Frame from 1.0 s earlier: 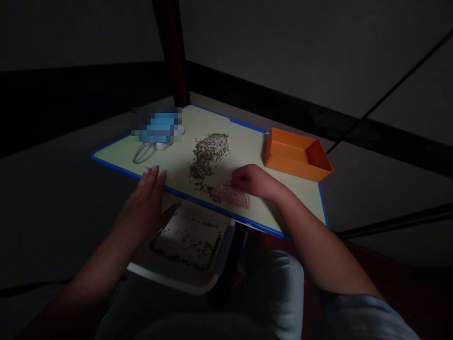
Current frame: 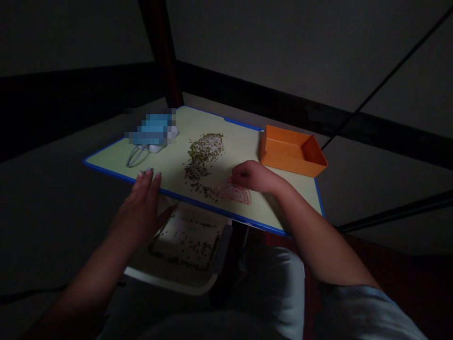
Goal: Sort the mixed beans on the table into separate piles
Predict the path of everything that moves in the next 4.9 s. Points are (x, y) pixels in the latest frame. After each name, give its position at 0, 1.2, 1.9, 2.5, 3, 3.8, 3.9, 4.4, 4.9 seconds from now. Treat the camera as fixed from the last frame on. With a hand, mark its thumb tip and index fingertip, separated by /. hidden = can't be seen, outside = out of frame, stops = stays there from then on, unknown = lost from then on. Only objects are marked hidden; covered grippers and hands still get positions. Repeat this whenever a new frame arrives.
pink transparent protractor: (234, 193) (232, 183) (233, 185) (234, 186) (231, 190) (227, 189) (224, 190) (228, 186) (226, 183)
right hand: (228, 181)/(241, 186) (227, 170)/(237, 180) (228, 171)/(238, 180) (228, 174)/(239, 182) (226, 178)/(234, 185) (221, 176)/(230, 184) (219, 176)/(228, 185) (226, 173)/(233, 181) (223, 170)/(231, 177)

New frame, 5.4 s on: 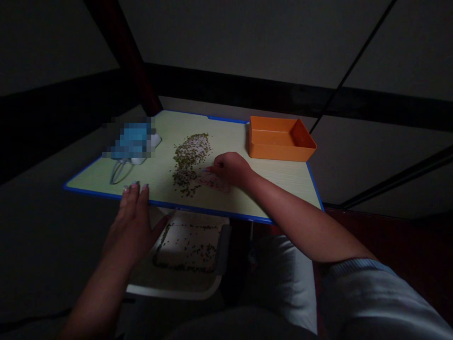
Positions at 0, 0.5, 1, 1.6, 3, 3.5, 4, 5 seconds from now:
pink transparent protractor: (216, 179) (215, 185) (220, 186) (221, 192) (218, 194) (216, 192) stops
right hand: (207, 169)/(219, 174) (205, 174)/(216, 178) (211, 176)/(220, 180) (211, 183)/(222, 187) (208, 183)/(220, 187) (207, 181)/(220, 186) stops

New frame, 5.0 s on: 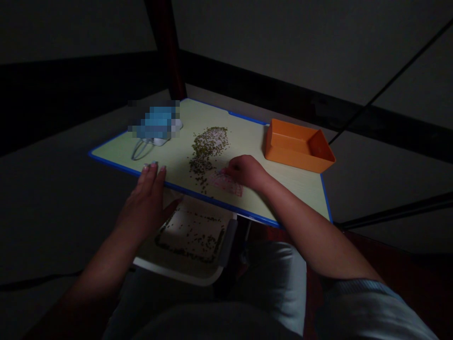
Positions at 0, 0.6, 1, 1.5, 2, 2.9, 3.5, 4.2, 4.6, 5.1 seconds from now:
pink transparent protractor: (227, 184) (228, 186) (228, 187) (225, 189) (223, 190) (226, 193) (225, 193) (232, 189) (227, 191) (226, 191)
right hand: (221, 170)/(233, 178) (223, 173)/(233, 179) (222, 176)/(234, 180) (218, 176)/(230, 180) (217, 177)/(228, 182) (221, 181)/(230, 186) (221, 179)/(232, 186) (228, 179)/(236, 185) (221, 179)/(233, 184) (221, 180)/(232, 185)

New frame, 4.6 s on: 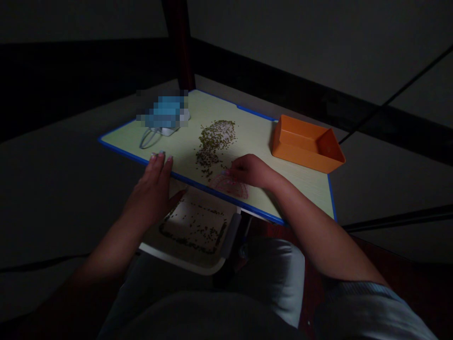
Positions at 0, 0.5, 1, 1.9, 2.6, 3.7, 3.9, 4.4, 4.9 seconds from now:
pink transparent protractor: (232, 185) (232, 185) (232, 184) (224, 183) (226, 185) (251, 166) (245, 169) (253, 172) (259, 178)
right hand: (227, 172)/(239, 179) (227, 173)/(238, 179) (226, 171)/(240, 177) (216, 169)/(231, 177) (217, 171)/(232, 178) (250, 154)/(260, 164) (243, 157)/(253, 166) (248, 160)/(260, 167) (253, 170)/(264, 174)

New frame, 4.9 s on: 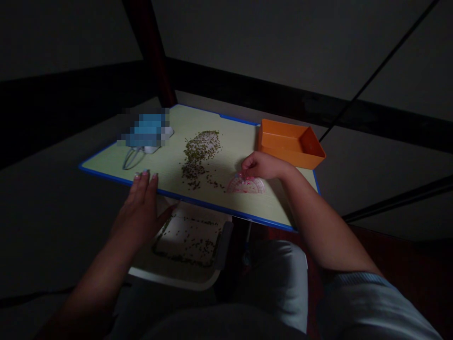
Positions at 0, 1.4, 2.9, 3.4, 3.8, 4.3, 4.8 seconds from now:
pink transparent protractor: (246, 183) (238, 181) (241, 184) (241, 186) (240, 193) (242, 195) (245, 197)
right hand: (239, 176)/(250, 179) (234, 169)/(245, 175) (234, 175)/(246, 180) (235, 177)/(246, 180) (234, 183)/(245, 186) (235, 186)/(244, 189) (236, 190)/(245, 191)

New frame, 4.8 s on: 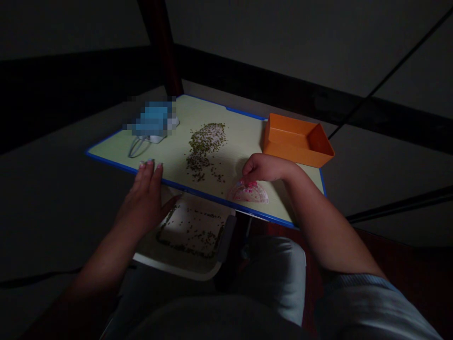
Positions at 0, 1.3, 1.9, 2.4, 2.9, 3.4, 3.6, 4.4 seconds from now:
pink transparent protractor: (249, 192) (248, 181) (244, 186) (247, 178) (252, 173) (249, 175) stops
right hand: (241, 184)/(249, 186) (240, 172)/(253, 176) (238, 176)/(247, 182) (243, 168)/(251, 174) (248, 163)/(259, 169) (245, 165)/(255, 172) (244, 168)/(254, 173) (244, 169)/(253, 174)

